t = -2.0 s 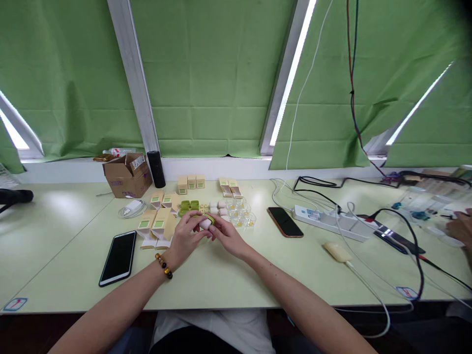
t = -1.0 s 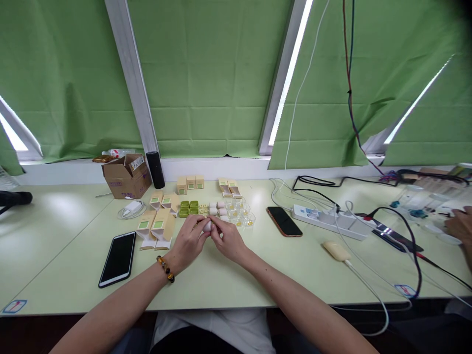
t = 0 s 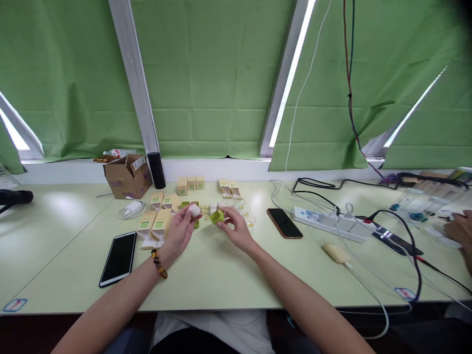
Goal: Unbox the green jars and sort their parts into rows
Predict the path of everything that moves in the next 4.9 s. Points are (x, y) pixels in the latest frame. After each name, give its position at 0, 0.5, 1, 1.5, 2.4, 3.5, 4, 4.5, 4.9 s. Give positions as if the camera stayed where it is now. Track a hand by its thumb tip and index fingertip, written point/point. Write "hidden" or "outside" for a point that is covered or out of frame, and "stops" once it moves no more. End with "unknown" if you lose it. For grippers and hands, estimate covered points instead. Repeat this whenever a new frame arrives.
white inner jar cup: (195, 209) (193, 208) (212, 219) (217, 218) hidden hidden hidden hidden hidden
green square jar lid: (217, 216) (230, 205) (235, 202) (233, 202) (218, 217) (215, 221) stops
left hand: (191, 209)/(194, 206) (190, 209)/(193, 205) (214, 223)/(214, 219) (218, 221)/(215, 219) (207, 223)/(209, 211) (209, 223)/(212, 217) (208, 222)/(209, 223) (208, 222)/(207, 214) (213, 228)/(212, 212)
right hand: (217, 221)/(216, 211) (229, 208)/(231, 201) (234, 205)/(236, 198) (232, 207)/(234, 198) (219, 225)/(220, 211) (218, 225)/(213, 216) (215, 227)/(211, 215) (213, 227)/(212, 211) (215, 228)/(213, 215)

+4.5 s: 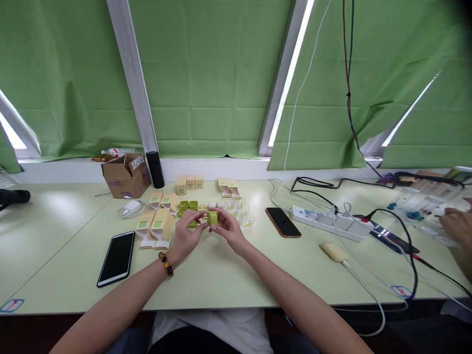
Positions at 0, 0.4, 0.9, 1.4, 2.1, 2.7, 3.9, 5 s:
green square jar lid: (212, 218) (213, 220) (208, 219) (210, 227) (190, 204) (178, 198) hidden (183, 223)
left hand: (206, 221)/(206, 214) (212, 228)/(211, 211) (210, 225)/(206, 214) (209, 229)/(214, 220) (191, 206)/(186, 198) (174, 198)/(180, 201) (182, 211)/(181, 216) (188, 222)/(175, 226)
right hand: (212, 226)/(211, 211) (214, 228)/(212, 214) (217, 224)/(212, 217) (217, 223)/(210, 225) (224, 217)/(219, 219) (210, 216)/(206, 218) (213, 237)/(211, 240) (213, 239)/(211, 242)

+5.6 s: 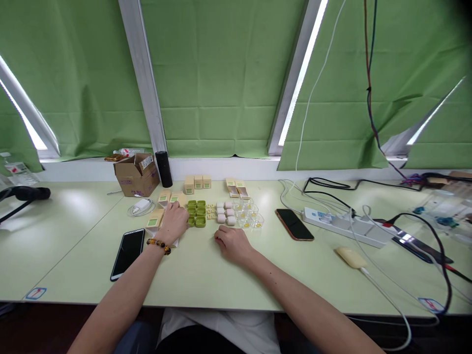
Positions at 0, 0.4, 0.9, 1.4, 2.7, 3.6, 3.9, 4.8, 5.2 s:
beige carton with green label: (206, 182) (206, 182) (206, 182) (206, 182) (208, 183) (217, 186) (219, 221) (219, 218) (215, 214)
left hand: (186, 223)/(185, 226) (187, 222)/(185, 223) (187, 220)/(185, 223) (187, 219)/(185, 221) (205, 189)/(207, 177) (213, 179)/(206, 174) (214, 207)/(206, 206) (212, 221)/(220, 211) (208, 218)/(208, 208)
right hand: (220, 238)/(219, 242) (211, 243)/(207, 235) (202, 242)/(201, 225) (203, 242)/(202, 230) (209, 246)/(209, 244) (222, 223)/(220, 209) (223, 231)/(225, 200) (224, 229)/(230, 203) (222, 226)/(232, 203)

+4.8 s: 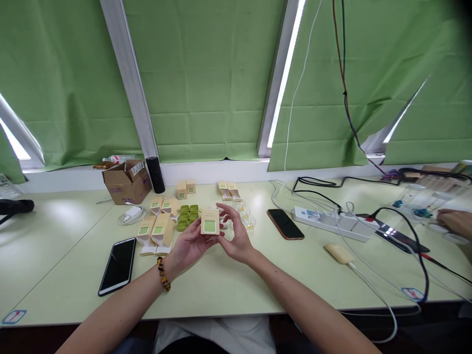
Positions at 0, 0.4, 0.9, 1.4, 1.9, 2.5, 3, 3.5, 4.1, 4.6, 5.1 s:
left hand: (203, 226)/(212, 215) (200, 222)/(200, 212) (209, 231)/(198, 214) (208, 238)/(209, 228) (207, 233)/(201, 216) (203, 236)/(213, 223) (206, 236)/(214, 224) (204, 231)/(201, 215) (205, 232)/(208, 212) (197, 229)/(199, 207) (203, 233)/(218, 221)
right hand: (216, 233)/(221, 207) (214, 230)/(223, 206) (218, 228)/(215, 211) (216, 230)/(221, 212) (210, 236)/(214, 214) (212, 236)/(214, 214) (213, 237)/(217, 216) (226, 219)/(232, 211) (232, 224)/(215, 222) (223, 234)/(211, 234) (215, 226)/(214, 227)

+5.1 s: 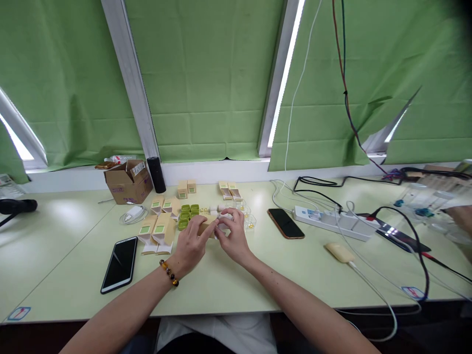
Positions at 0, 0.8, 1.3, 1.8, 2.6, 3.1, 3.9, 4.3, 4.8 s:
beige carton with green label: (207, 227) (191, 206) (199, 206) (209, 221) (212, 215) (212, 214) (212, 215) (213, 213) (215, 218)
clear jar with green lid: (208, 227) (215, 238) (214, 244) stops
left hand: (203, 232)/(218, 220) (186, 218)/(184, 199) (191, 209)/(196, 205) (200, 218)/(207, 211) (207, 229)/(206, 211) (207, 229)/(205, 211) (207, 229)/(205, 211) (211, 233)/(207, 211) (209, 229)/(207, 214)
right hand: (216, 226)/(215, 226) (216, 227)/(219, 229) (215, 230)/(215, 228) (217, 222)/(209, 221) (216, 220)/(214, 214) stops

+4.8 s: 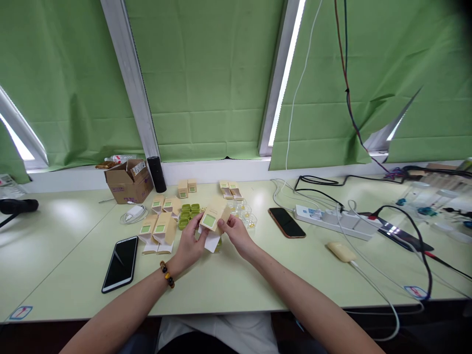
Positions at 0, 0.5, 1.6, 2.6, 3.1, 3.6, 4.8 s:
beige carton with green label: (215, 217) (218, 218) (214, 213) (195, 201) (215, 231) (213, 232) (206, 189)
left hand: (210, 228)/(208, 213) (209, 228)/(210, 218) (203, 220)/(204, 227) (196, 214)/(195, 208) (198, 227)/(201, 224) (195, 228)/(200, 225) (207, 178)/(207, 182)
right hand: (218, 218)/(214, 216) (221, 215)/(220, 212) (219, 219)/(223, 227) (228, 212)/(225, 212) (219, 222)/(220, 212) (220, 226)/(219, 209) (216, 225)/(217, 232)

